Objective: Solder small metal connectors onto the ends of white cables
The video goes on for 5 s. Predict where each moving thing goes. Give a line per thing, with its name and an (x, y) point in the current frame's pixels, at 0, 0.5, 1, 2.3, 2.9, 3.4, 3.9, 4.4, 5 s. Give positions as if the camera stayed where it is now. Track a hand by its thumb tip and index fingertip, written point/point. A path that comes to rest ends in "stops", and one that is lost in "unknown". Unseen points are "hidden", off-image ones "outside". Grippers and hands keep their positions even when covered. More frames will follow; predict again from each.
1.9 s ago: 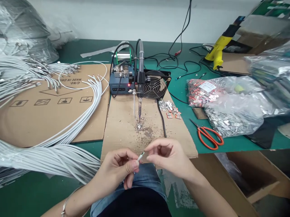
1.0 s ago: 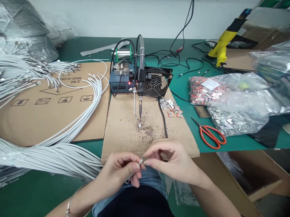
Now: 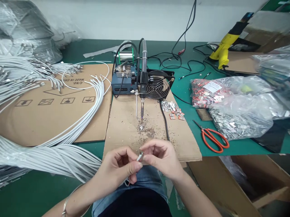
white cable: (139, 158) (140, 158) (131, 139) (113, 144) (117, 141) (117, 140) (117, 140) stops
left hand: (146, 166)/(134, 168) (146, 164)/(136, 168) (135, 142)/(131, 143) (138, 126)/(139, 128) (138, 125)/(137, 132) (139, 125)/(138, 128) stops
right hand: (140, 160)/(140, 152) (140, 158)/(146, 165) (173, 117)/(174, 117) (144, 125)/(144, 124) (142, 123)/(144, 123) stops

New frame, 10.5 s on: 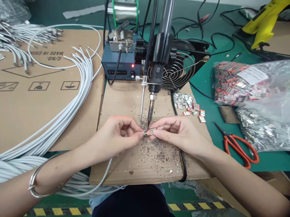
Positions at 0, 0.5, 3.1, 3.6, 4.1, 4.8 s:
brown cleaning pad: (229, 115) (229, 115) (229, 115) (230, 113) (186, 132) (165, 145)
white cable: hidden hidden hidden hidden (50, 149) (24, 163)

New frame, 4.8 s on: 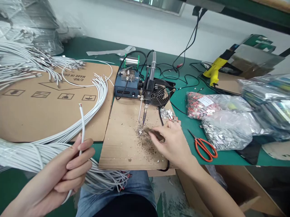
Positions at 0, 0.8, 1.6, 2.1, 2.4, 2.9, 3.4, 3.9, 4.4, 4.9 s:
brown cleaning pad: (153, 133) (152, 135) (201, 129) stops
white cable: (83, 128) (81, 128) (136, 167) (141, 167) (143, 164) (141, 170) (142, 172) (141, 165) stops
left hand: (84, 143)/(76, 151) (83, 138)/(77, 155) (130, 176)/(133, 182) (139, 171)/(139, 177) (142, 168)/(139, 175) (145, 172)/(138, 180) (141, 172)/(140, 182) (139, 169)/(137, 174) (143, 171)/(137, 176) (141, 173)/(134, 178)
right hand: (152, 133)/(150, 133) (152, 135)/(150, 135) (142, 162)/(145, 166) (143, 167)/(146, 171) (144, 163)/(149, 168) (142, 171)/(139, 172) (145, 172)/(142, 175) (143, 169)/(141, 164) (144, 162)/(146, 170) (143, 166)/(144, 162)

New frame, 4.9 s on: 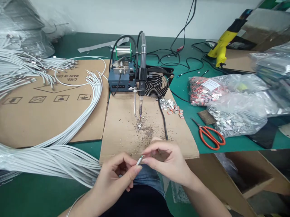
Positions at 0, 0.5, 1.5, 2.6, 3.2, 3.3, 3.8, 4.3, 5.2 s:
white cable: (139, 162) (141, 158) (110, 148) (112, 142) stops
metal USB connector with orange insert: hidden hidden (164, 123) (143, 121) stops
left hand: (140, 168)/(134, 174) (146, 164)/(138, 171) (136, 124)/(132, 130) (138, 124)/(139, 129) stops
right hand: (142, 162)/(143, 158) (141, 157)/(146, 164) (164, 125)/(163, 126) (140, 123)/(142, 122) stops

